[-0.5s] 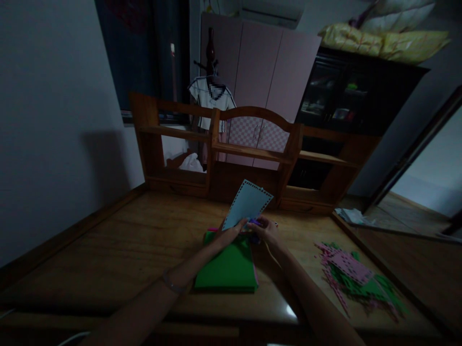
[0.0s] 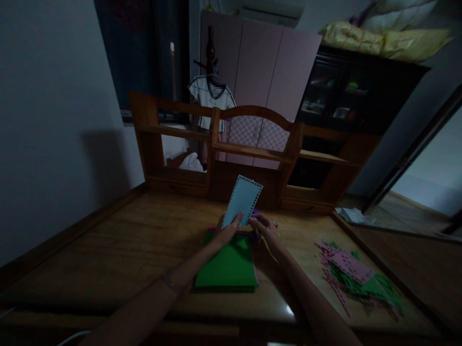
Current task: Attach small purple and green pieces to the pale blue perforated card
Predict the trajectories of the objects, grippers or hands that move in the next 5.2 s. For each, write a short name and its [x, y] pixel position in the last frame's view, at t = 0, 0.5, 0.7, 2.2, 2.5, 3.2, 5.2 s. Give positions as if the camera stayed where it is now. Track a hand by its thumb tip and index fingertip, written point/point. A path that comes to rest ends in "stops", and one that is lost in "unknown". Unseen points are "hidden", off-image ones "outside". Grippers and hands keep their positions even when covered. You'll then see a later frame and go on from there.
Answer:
purple craft paper punch: [256, 215] [257, 216] [263, 219] [266, 214] [270, 215] [268, 214] [279, 216]
right hand: [252, 220]/[251, 219] [260, 214]/[255, 218] [269, 209]/[258, 223] [272, 210]/[267, 215] [275, 210]/[269, 216] [273, 211]/[268, 218] [286, 210]/[277, 215]

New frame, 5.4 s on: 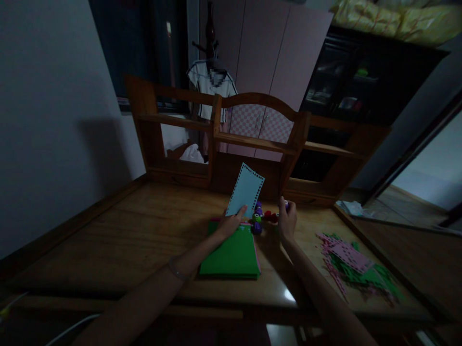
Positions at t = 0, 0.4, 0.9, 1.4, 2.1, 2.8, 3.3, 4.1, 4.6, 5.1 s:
pale blue perforated card: [245, 191] [250, 197] [243, 195] [236, 194] [235, 194] [235, 195] [234, 194] [236, 192] [240, 193] [245, 194]
purple craft paper punch: [287, 207] [268, 205] [260, 205] [258, 207] [259, 205] [259, 207] [259, 206] [257, 208] [256, 209] [254, 210]
right hand: [284, 201]/[281, 203] [262, 207]/[267, 200] [260, 208]/[262, 203] [256, 212]/[257, 205] [262, 208]/[261, 203] [265, 205]/[261, 206] [265, 206]/[261, 204] [260, 207]/[259, 210] [258, 209]/[256, 211] [254, 214]/[253, 210]

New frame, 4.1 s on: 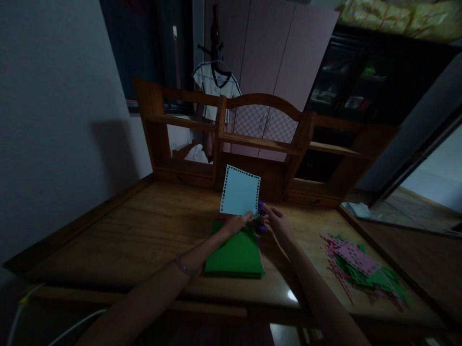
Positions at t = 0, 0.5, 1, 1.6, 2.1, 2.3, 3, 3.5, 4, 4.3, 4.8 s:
pale blue perforated card: [240, 192] [245, 193] [250, 194] [252, 195] [252, 196] [253, 197] [255, 199] stops
right hand: [265, 207]/[263, 210] [263, 209]/[261, 211] [259, 214]/[258, 210] stops

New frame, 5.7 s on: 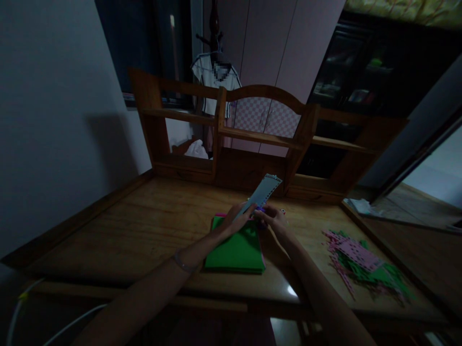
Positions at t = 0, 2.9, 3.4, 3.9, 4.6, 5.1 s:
pale blue perforated card: [260, 196] [251, 189] [252, 190] [251, 190] [248, 187] [248, 186]
purple craft paper punch: [260, 209] [271, 203] stops
left hand: [256, 205]/[257, 210] [253, 202]/[251, 215] [253, 202]/[250, 216] [253, 202]/[251, 213] [250, 201]/[246, 218] [249, 201]/[246, 218]
right hand: [258, 212]/[258, 210] [279, 197]/[266, 204] stops

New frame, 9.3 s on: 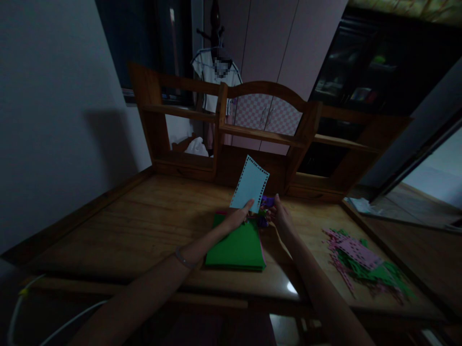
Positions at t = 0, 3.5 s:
pale blue perforated card: [250, 185] [241, 187]
left hand: [253, 200]/[247, 218] [253, 200]/[255, 211]

